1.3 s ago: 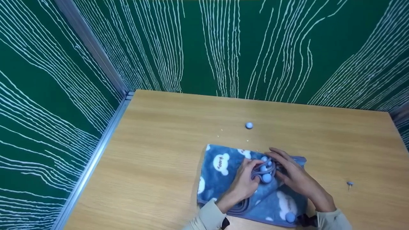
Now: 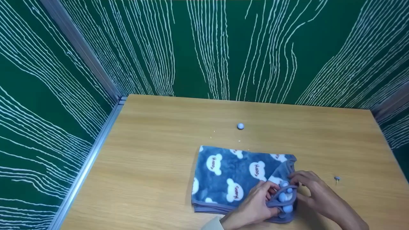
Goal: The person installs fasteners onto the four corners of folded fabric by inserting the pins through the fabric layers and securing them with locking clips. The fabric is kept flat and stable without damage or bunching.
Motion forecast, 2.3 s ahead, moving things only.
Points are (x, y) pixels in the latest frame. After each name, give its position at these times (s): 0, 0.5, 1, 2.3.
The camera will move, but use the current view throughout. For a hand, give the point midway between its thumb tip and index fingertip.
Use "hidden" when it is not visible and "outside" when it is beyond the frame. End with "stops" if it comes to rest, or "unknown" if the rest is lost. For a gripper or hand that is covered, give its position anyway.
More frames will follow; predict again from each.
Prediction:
left hand: (287, 199) (295, 211) (300, 216) unknown
right hand: (299, 190) (304, 202) (306, 205) unknown

